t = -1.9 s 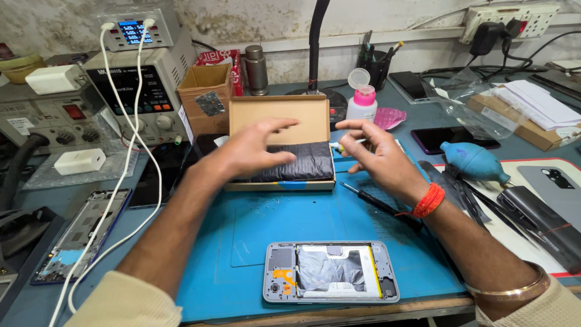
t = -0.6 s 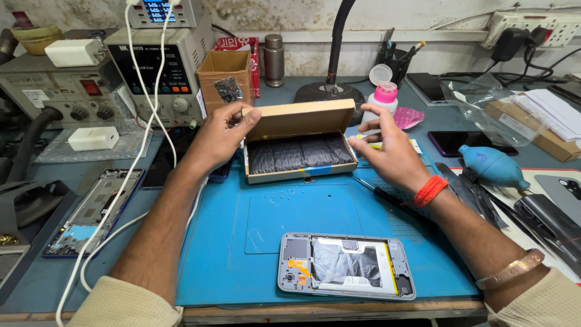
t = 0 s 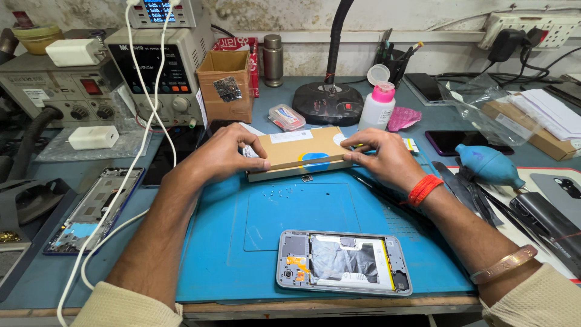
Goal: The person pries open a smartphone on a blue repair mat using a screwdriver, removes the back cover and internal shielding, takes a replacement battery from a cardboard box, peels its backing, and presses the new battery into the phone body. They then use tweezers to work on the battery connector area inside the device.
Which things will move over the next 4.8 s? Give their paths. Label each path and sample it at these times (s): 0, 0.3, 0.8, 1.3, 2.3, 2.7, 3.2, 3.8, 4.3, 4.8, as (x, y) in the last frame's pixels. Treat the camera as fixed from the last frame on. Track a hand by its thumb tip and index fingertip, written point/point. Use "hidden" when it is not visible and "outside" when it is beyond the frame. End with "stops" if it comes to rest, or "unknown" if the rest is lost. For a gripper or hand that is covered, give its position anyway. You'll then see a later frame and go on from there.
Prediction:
opened smartphone body with battery: (346, 263) (346, 263) (346, 263) (346, 263) (351, 247) stops
grey phone back frame with black foil: (340, 262) (340, 262) (340, 262) (340, 262) (345, 245) stops
left hand: (264, 172)/(260, 160) (269, 180)/(262, 160) (268, 172)/(252, 158) (277, 160)/(266, 147) (322, 266)/(329, 216) (314, 283)/(325, 235) (312, 280)/(312, 246) (314, 281)/(316, 244) (313, 280)/(317, 241) (313, 282)/(316, 239)
right hand: (347, 156)/(345, 143) (344, 166)/(342, 152) (355, 164)/(341, 153) (356, 165)/(354, 147) (374, 283)/(342, 224) (386, 281)/(352, 219) (385, 286)/(370, 250) (359, 287)/(360, 274) (361, 281)/(360, 270) (367, 281)/(364, 267)

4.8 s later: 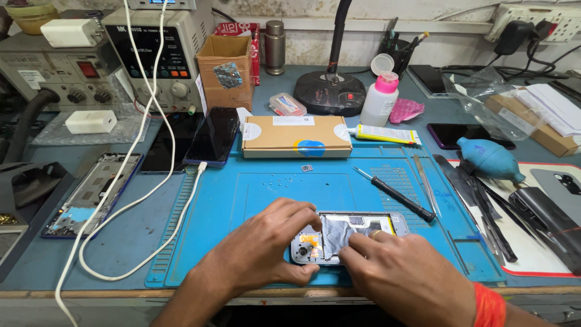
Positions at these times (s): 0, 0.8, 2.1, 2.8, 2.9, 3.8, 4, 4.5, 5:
opened smartphone body with battery: (351, 238) (350, 240) (354, 230) (327, 196) (323, 195) (331, 196) stops
grey phone back frame with black foil: (342, 236) (252, 169) (208, 211) stops
left hand: (310, 271)/(314, 229) (232, 213)/(213, 176) (263, 266)/(205, 202) (313, 178)/(285, 132) (318, 178)/(282, 128) (331, 186)/(297, 136) stops
right hand: (363, 271)/(361, 257) (372, 260)/(371, 236) (371, 264)/(364, 208) (336, 232)/(335, 205) (334, 235)/(333, 206) (349, 221)/(342, 208) (350, 218)/(346, 202) (349, 212)/(350, 198) (344, 220)/(347, 198)

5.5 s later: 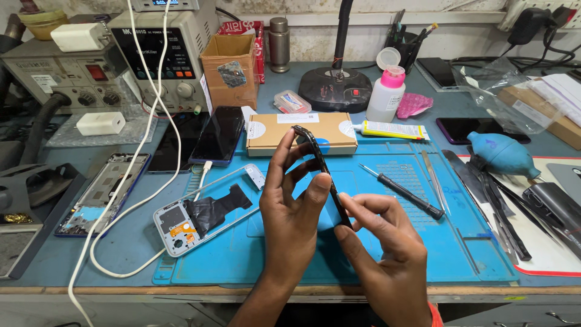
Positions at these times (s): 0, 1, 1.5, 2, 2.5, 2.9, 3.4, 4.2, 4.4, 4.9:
opened smartphone body with battery: (330, 186) (338, 193) (337, 193) (330, 189) (322, 184) (330, 182) (313, 183) stops
left hand: (328, 179)/(295, 134) (339, 187)/(300, 135) (337, 184)/(300, 135) (333, 197)/(297, 139) (315, 208)/(305, 155) (303, 196)/(310, 163) (288, 193)/(290, 163) stops
right hand: (338, 234)/(344, 196) (360, 212)/(358, 208) (357, 220)/(355, 206) (336, 233)/(345, 203) (319, 238)/(327, 204) (313, 232)/(313, 195) (314, 237)/(295, 205) (317, 243)/(294, 209) (317, 243)/(293, 210) (319, 239)/(294, 206)

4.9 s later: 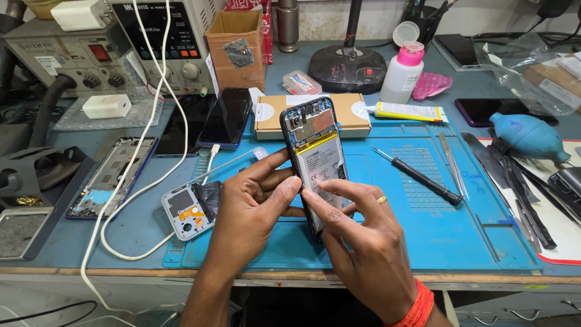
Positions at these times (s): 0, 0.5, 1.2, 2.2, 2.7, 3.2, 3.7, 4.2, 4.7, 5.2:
opened smartphone body with battery: (320, 169) (322, 169) (326, 170) (327, 171) (328, 171) (327, 171) (327, 172) (340, 173) (346, 171) (345, 169)
left hand: (295, 181)/(298, 148) (300, 181)/(304, 153) (308, 181)/(312, 153) (311, 185)/(314, 159) (300, 182)/(312, 156) (309, 185)/(311, 156) (315, 184)/(315, 159) (333, 192)/(328, 158) (341, 191)/(337, 152) (341, 196)/(328, 144)
right hand: (329, 224)/(303, 191) (331, 219)/(310, 186) (342, 209)/(313, 192) (340, 217)/(315, 192) (341, 220)/(318, 195) (340, 220)/(317, 194) (338, 209)/(323, 184) (342, 178)/(340, 173) (349, 178)/(347, 173) (346, 177)/(344, 170)

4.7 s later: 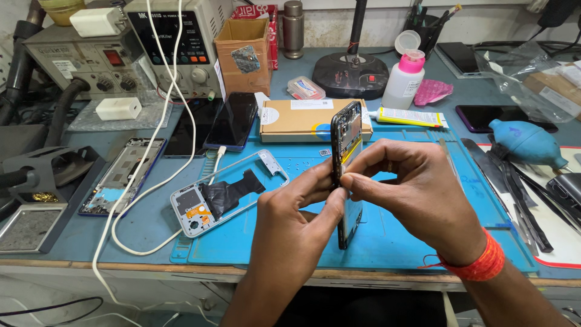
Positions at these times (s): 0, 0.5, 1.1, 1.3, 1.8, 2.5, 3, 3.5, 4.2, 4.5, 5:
opened smartphone body with battery: (348, 174) (348, 173) (352, 188) (351, 189) (349, 189) (348, 192) (346, 192) (347, 192) (346, 192) (351, 192) (364, 184)
left hand: (343, 193)/(340, 155) (343, 198)/(331, 148) (328, 204)/(325, 161) (324, 202)/(325, 164) (323, 200)/(326, 170) (319, 202)/(325, 173) (319, 203)/(324, 176) (320, 203)/(324, 177) (342, 202)/(328, 172) (349, 204)/(333, 168) (356, 199)/(344, 154)
right hand: (351, 181)/(349, 176) (348, 180)/(346, 173) (359, 195)/(355, 154) (360, 197)/(357, 155) (358, 198)/(358, 155) (356, 201)/(353, 157) (354, 201)/(352, 158) (356, 201)/(353, 158) (357, 199)/(362, 149) (370, 179)/(371, 151) (388, 164)/(393, 150)

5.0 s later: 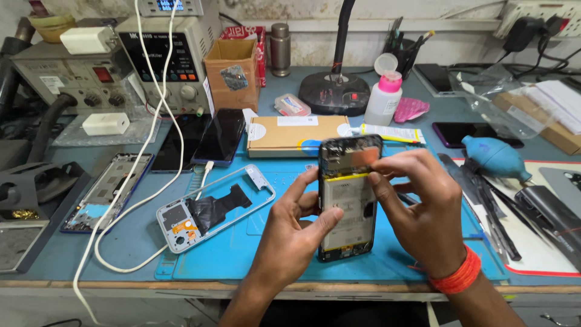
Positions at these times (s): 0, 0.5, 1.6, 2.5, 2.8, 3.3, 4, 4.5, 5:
right hand: (371, 178)/(375, 164) (373, 180)/(370, 163) (363, 188)/(364, 175) (346, 199)/(339, 180) (342, 202)/(337, 181) (340, 201)/(337, 177) (353, 193)/(356, 179) (355, 197)/(349, 180) (362, 195)/(367, 176)

